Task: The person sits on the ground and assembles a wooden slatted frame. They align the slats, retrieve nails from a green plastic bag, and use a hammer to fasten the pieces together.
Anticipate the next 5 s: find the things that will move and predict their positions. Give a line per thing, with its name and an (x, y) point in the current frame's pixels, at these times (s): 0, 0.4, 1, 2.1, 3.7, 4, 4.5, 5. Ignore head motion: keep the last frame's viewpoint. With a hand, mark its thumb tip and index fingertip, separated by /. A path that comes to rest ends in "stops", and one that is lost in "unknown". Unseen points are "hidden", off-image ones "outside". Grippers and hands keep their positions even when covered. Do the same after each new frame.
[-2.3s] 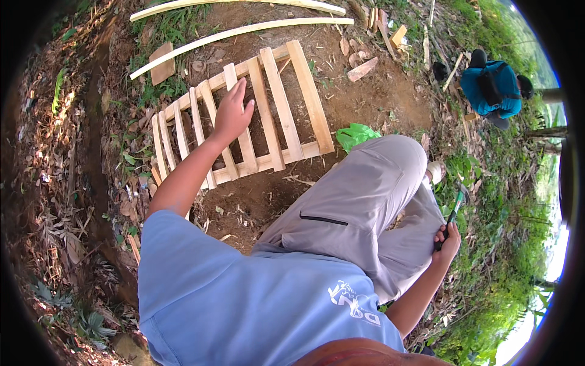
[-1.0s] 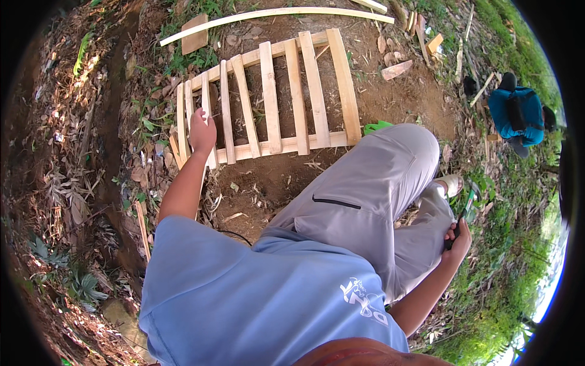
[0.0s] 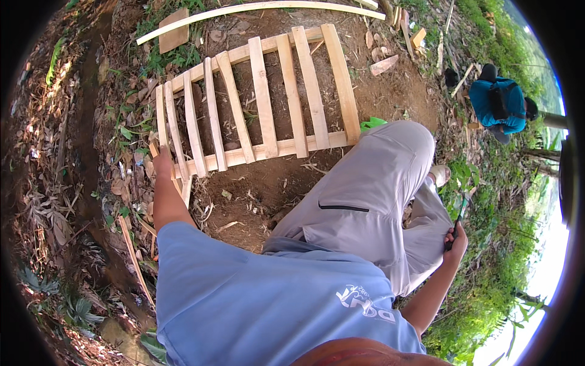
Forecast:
hammer with green and black handle: (460, 217) (457, 219) (457, 215) (455, 218) (457, 217) (457, 215) (457, 205) (456, 208)
pale wooden slat: (162, 119) (157, 117) (164, 102) (173, 92) (166, 111) stops
pale wooden slat: (236, 107) (236, 107) (236, 107) (236, 107) (236, 107) (236, 107) (271, 92) (268, 92)
left hand: (161, 144)/(166, 158) (162, 146)/(161, 154) (165, 132)/(164, 144) (164, 106)/(153, 114) (319, 73)/(306, 76) (312, 66)/(295, 72) (303, 86)/(284, 91) (297, 88)/(281, 94)

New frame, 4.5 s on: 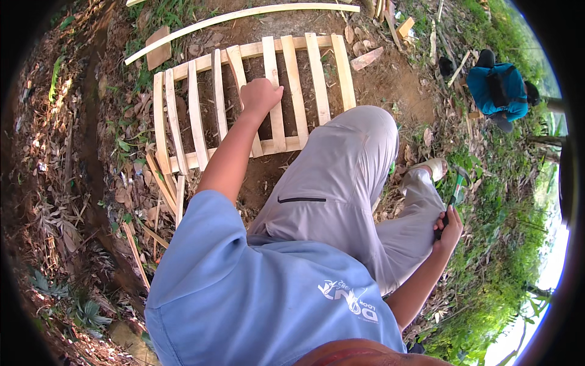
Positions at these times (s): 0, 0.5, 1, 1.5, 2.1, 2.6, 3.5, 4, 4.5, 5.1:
left hand: (282, 89)/(265, 96) (277, 92)/(263, 99) (275, 92)/(261, 100) (274, 88)/(258, 99) (251, 95)/(240, 100) (249, 95)/(239, 101) (228, 97)/(219, 106) (225, 97)/(216, 108) (180, 103)/(171, 109) (184, 107)/(177, 110)

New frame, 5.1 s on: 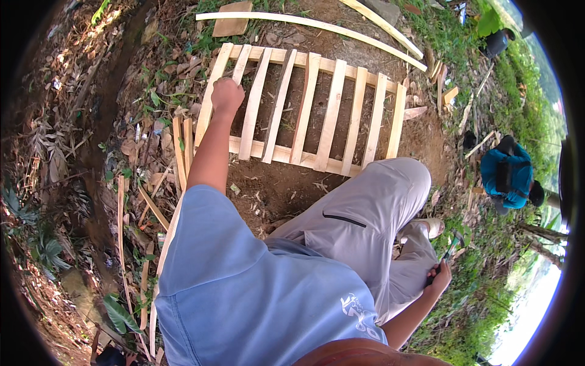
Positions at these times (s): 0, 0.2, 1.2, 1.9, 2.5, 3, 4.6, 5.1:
left hand: (240, 87)/(230, 88) (241, 86)/(231, 87) (230, 112)/(218, 118) (233, 114)/(221, 115) (258, 107)/(244, 110) (263, 106)/(250, 107) unknown

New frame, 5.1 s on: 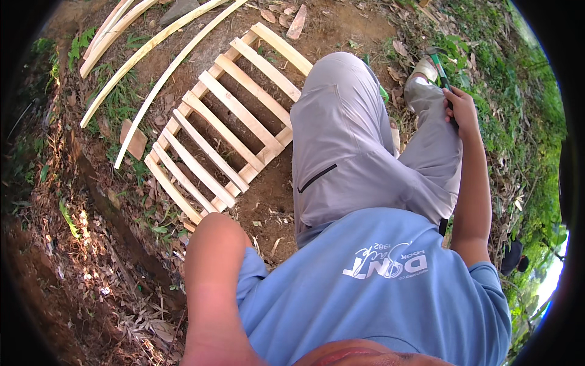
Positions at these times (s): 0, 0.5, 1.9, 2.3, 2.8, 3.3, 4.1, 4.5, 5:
hammer with green and black handle: (444, 81) (449, 85) (459, 94) (459, 94) (459, 90) (458, 90) (457, 90) (456, 90) (454, 86)
right hand: (442, 87)/(439, 89) (448, 91)/(445, 94) (463, 99)/(458, 99) (463, 99)/(458, 99) (463, 96)/(458, 97) stops

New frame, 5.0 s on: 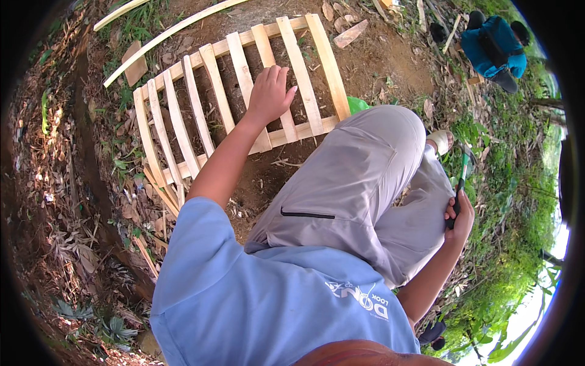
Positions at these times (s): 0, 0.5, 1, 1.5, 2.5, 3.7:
hammer with green and black handle: (462, 182) (458, 171) (458, 163) (458, 166) (462, 179) (465, 184)
left hand: (295, 88)/(287, 70) (251, 76)/(244, 72) (247, 93)/(227, 78) (262, 74)/(240, 58) (278, 63)/(264, 70) (291, 99)/(270, 106)
right hand: (462, 191)/(457, 191) (459, 177)/(454, 177) (459, 169)/(454, 170) (462, 174)/(455, 171) (466, 189)/(458, 184) (469, 195)/(461, 189)

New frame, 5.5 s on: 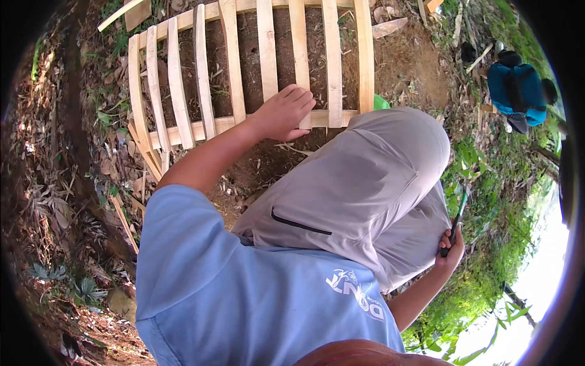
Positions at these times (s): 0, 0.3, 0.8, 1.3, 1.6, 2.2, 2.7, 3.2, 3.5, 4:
hammer with green and black handle: (458, 217) (457, 217) (457, 217) (459, 206) (461, 201) (458, 191) (458, 192) (459, 189) stops
pale wooden slat: (301, 57) (301, 58) (300, 50) (300, 33) stops
left hand: (304, 131)/(313, 102) (303, 128)/(312, 103) (305, 127)/(316, 101) (306, 45)/(300, 15) (309, 51)/(305, 18) (295, 31)/(299, 11) (281, 0)/outside outside outside outside

